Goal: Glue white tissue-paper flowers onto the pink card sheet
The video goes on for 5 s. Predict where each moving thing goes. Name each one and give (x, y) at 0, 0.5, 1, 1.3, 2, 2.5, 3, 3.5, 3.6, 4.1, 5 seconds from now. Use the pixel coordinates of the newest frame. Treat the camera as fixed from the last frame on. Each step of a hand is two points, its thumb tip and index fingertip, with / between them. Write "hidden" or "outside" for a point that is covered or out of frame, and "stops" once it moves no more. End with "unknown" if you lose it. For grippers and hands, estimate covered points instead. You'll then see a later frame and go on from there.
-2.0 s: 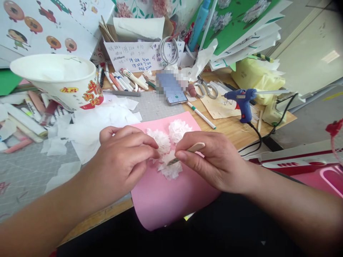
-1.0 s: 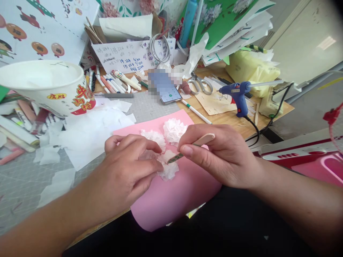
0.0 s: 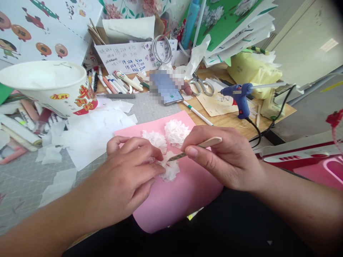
wooden tweezers: (195, 148) (200, 151) (206, 150) (207, 151) (201, 147) (214, 143) (191, 153) (175, 156) (179, 155) (235, 115) outside
small white tissue square: hidden hidden hidden hidden (103, 138) (171, 158) (172, 158) (162, 157) hidden hidden hidden
left hand: (149, 169)/(166, 176) (123, 151)/(135, 156) (73, 147)/(84, 142) (70, 138)/(82, 133) (102, 128)/(103, 135) (159, 162)/(164, 171) (159, 166)/(165, 173) (148, 158)/(153, 163) (148, 157)/(154, 163) (127, 144)/(138, 141) (148, 184)/(160, 159)
right hand: (183, 150)/(192, 163) (189, 151)/(191, 164) (198, 146)/(188, 157) (199, 150)/(190, 157) (194, 148)/(195, 159) (199, 143)/(208, 161) (180, 154)/(190, 169) (167, 158)/(175, 169) (167, 156)/(177, 167) (223, 109)/(230, 128) unknown

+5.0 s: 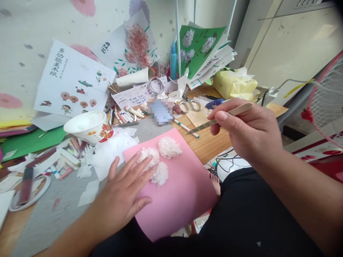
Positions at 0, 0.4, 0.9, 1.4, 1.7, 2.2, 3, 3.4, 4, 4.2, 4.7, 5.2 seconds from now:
wooden tweezers: (220, 119) (211, 125) (206, 128) (183, 138) (181, 137) (184, 127) (192, 136) (194, 136) (192, 143) (187, 148) (184, 153) (181, 160)
left hand: (146, 189)/(154, 169) (152, 195)/(157, 168) (162, 173)/(163, 144) (170, 169)/(169, 150) (169, 170)/(168, 153) (139, 149)/(146, 143) (148, 154)/(155, 152) (166, 182)/(168, 177) (158, 179)/(163, 172) (157, 178)/(163, 175) (149, 170)/(153, 174) (151, 169)/(156, 177)
right hand: (211, 114)/(219, 131) (202, 123)/(213, 138) (198, 126)/(196, 132) (179, 138)/(176, 143) (178, 137)/(176, 142) (180, 127)/(179, 132) (188, 134)/(185, 137) (189, 134)/(187, 138) (186, 142)/(186, 147) (179, 150)/(185, 160) (173, 154)/(181, 164) (174, 161)/(181, 174)

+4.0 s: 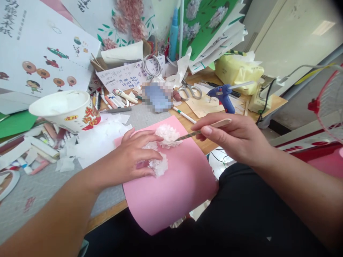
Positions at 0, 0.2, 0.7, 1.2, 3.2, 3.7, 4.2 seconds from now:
wooden tweezers: (203, 131) (197, 137) (191, 143) (186, 150) (184, 165) (187, 166) (187, 167)
small white tissue square: (74, 182) (74, 182) (74, 182) (74, 182) (74, 182) (73, 192) (108, 170)
left hand: (156, 172)/(162, 164) (155, 170)/(162, 167) (146, 162)/(151, 166) (149, 161)/(154, 169) (80, 168)/(80, 167) (68, 195)/(72, 191) (103, 170)/(100, 172)
right hand: (197, 130)/(194, 136) (188, 139)/(193, 151) (179, 144)/(187, 155) (180, 152)/(187, 166) (178, 174)/(174, 179) (184, 176)/(167, 172) (181, 169)/(173, 173)

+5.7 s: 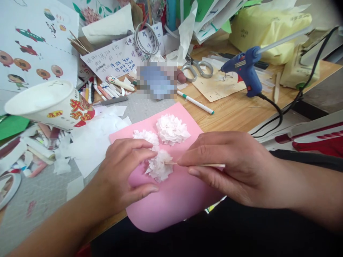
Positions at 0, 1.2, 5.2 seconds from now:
wooden tweezers: (196, 165) (188, 144) (176, 145)
right hand: (189, 168)/(182, 177) (180, 146)/(182, 153) (173, 151)/(166, 158)

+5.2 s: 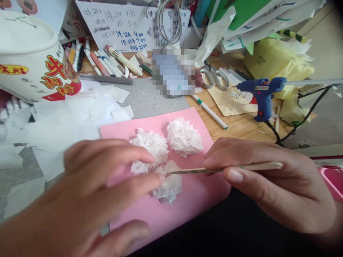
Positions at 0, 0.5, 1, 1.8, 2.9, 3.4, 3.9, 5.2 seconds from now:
wooden tweezers: (224, 169) hidden hidden (248, 186) (234, 193) (228, 197) (245, 195) (220, 175)
small white tissue square: (25, 197) (25, 197) (22, 203) hidden (29, 203) (41, 172) (175, 174) (176, 174)

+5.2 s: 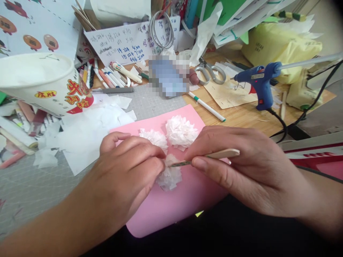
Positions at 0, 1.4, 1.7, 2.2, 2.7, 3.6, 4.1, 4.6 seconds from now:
wooden tweezers: (204, 158) (188, 152) (184, 150) (225, 138) (247, 100) (214, 89) stops
pink card sheet with white flowers: (169, 173) (169, 173) (169, 173) (169, 173) (169, 173) (169, 170) (160, 159) (153, 162)
left hand: (153, 167)/(160, 174) (145, 153)/(154, 158) (155, 166)/(157, 170) (156, 153)/(155, 156) (160, 173)/(178, 165) (120, 138)/(121, 135) (93, 105)/(94, 118) (89, 102)/(89, 105)
right hand: (190, 159)/(192, 172) (176, 150)/(190, 168) (175, 146)/(187, 164) (213, 129)/(231, 156) (245, 103)/(228, 100) (207, 130)/(197, 135) (197, 121)/(191, 106) (185, 123)/(188, 126)

